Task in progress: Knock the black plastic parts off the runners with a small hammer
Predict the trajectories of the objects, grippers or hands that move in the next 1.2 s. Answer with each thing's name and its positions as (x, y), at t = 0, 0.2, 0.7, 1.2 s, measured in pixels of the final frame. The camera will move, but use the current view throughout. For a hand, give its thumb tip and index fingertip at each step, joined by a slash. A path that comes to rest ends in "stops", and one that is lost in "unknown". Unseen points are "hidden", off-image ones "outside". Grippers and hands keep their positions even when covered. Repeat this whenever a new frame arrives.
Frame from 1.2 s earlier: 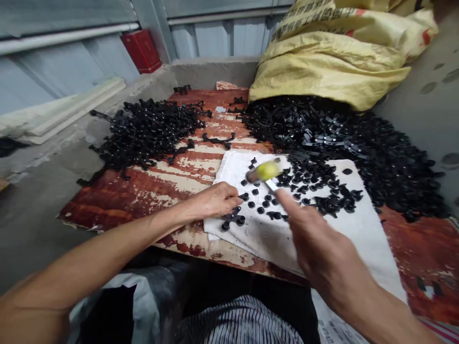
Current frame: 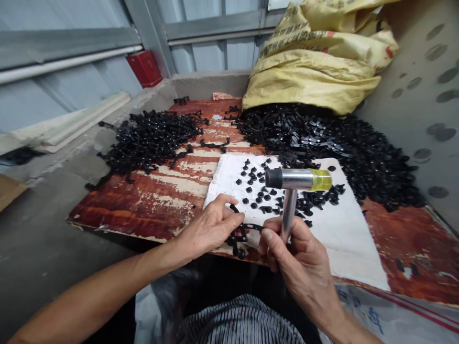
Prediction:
small hammer with yellow and black head: (288, 220) (283, 230) (322, 230) (327, 232)
black plastic runner with round parts: (242, 230) (244, 225) (240, 213) (243, 213)
left hand: (244, 213)/(238, 206) (244, 214)/(240, 204) (240, 202)/(236, 212) (244, 203)/(237, 211)
right hand: (265, 227)/(267, 234) (256, 234)/(259, 242) (315, 236)/(303, 235) (319, 238)/(308, 238)

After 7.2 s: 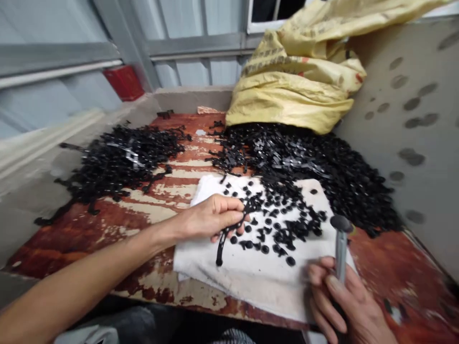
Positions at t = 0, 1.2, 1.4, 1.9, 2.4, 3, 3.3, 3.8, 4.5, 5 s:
small hammer with yellow and black head: (341, 263) (319, 271) stops
black plastic lattice runner: (227, 232) (215, 241) (215, 236) stops
left hand: (250, 218)/(243, 226) (226, 225)/(216, 238) (226, 220)/(216, 232) stops
right hand: (326, 272)/(317, 265) (304, 272)/(297, 263) stops

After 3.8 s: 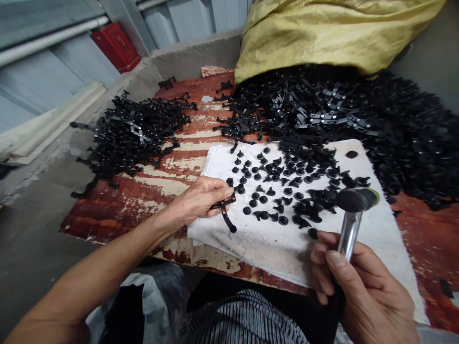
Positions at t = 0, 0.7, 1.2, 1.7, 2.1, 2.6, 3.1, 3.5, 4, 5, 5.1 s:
small hammer with yellow and black head: (346, 241) (348, 241) (348, 241) (305, 222) (256, 194) (272, 182) (280, 188) (270, 192) (300, 206) (310, 213) (310, 213)
black plastic lattice runner: (224, 205) (225, 205) (226, 204) (223, 203) (223, 204) (225, 206) (226, 222) (228, 215) (213, 185) (217, 181) (217, 182)
left hand: (237, 191)/(229, 201) (236, 190)/(228, 200) (236, 190)/(229, 201) (232, 190)/(221, 201) (232, 191)/(222, 201) (234, 194)/(223, 204) (239, 206)/(230, 218) (227, 212)/(224, 201) (216, 183)/(208, 184) (216, 180)/(210, 181) (216, 180)/(212, 181)
right hand: (328, 244)/(319, 233) (328, 245)/(319, 235) (328, 245)/(318, 235) (309, 248)/(299, 214) (295, 230)/(261, 193) (299, 227)/(268, 187) (272, 212)/(263, 198) (247, 199)/(258, 200) (284, 217)/(289, 217) (297, 223)/(300, 222) (296, 224)/(299, 222)

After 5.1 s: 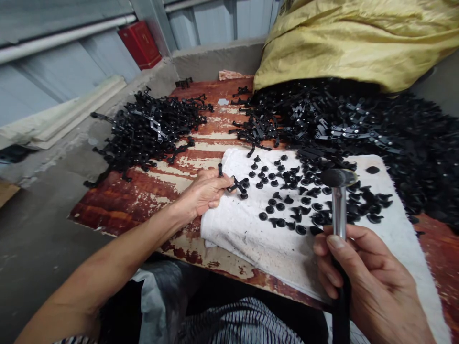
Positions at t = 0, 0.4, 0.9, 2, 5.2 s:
small hammer with yellow and black head: (339, 225) (302, 209) (265, 183) (368, 227) hidden
black plastic lattice runner: (235, 183) (235, 182) (234, 183) (241, 193) hidden
left hand: (233, 181)/(230, 182) (233, 180)/(231, 180) (234, 181)/(231, 180) (245, 189)/(242, 198) unknown
right hand: (326, 234)/(324, 232) (310, 232)/(295, 201) (298, 213)/(271, 178) (364, 234)/(363, 204) unknown

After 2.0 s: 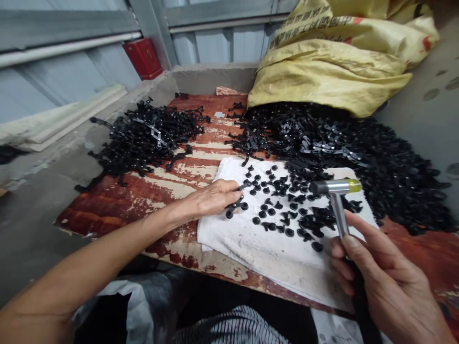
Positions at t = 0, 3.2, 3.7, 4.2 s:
small hammer with yellow and black head: (343, 227) hidden hidden (458, 283)

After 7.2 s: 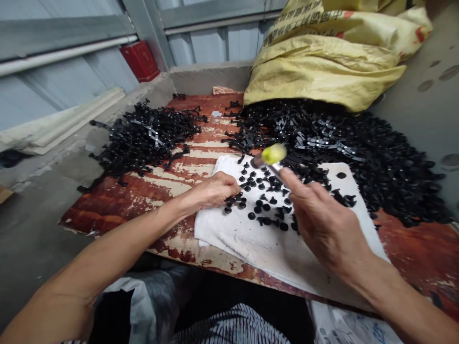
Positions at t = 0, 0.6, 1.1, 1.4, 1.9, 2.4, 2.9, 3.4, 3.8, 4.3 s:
small hammer with yellow and black head: (280, 176) (262, 183) (299, 210) (281, 200) (270, 193) (272, 201) (264, 206) (323, 235) stops
black plastic lattice runner: (234, 199) (234, 199) (228, 196) (248, 206) (240, 207) (238, 201) (230, 207) stops
left hand: (239, 190)/(233, 197) (241, 192)/(233, 197) (236, 190)/(227, 187) (247, 197)/(248, 196) (241, 207)/(242, 212) (241, 225)/(242, 237) (251, 209)/(243, 214) (243, 206)/(233, 211) (245, 207)/(235, 213) (242, 207)/(235, 216)
right hand: (297, 201)/(274, 173) (292, 203)/(268, 180) (299, 221)/(289, 199) (265, 198)/(270, 206) (250, 197)/(255, 199) (257, 207)/(261, 207) (251, 213)/(252, 215) (304, 238)/(305, 235) stops

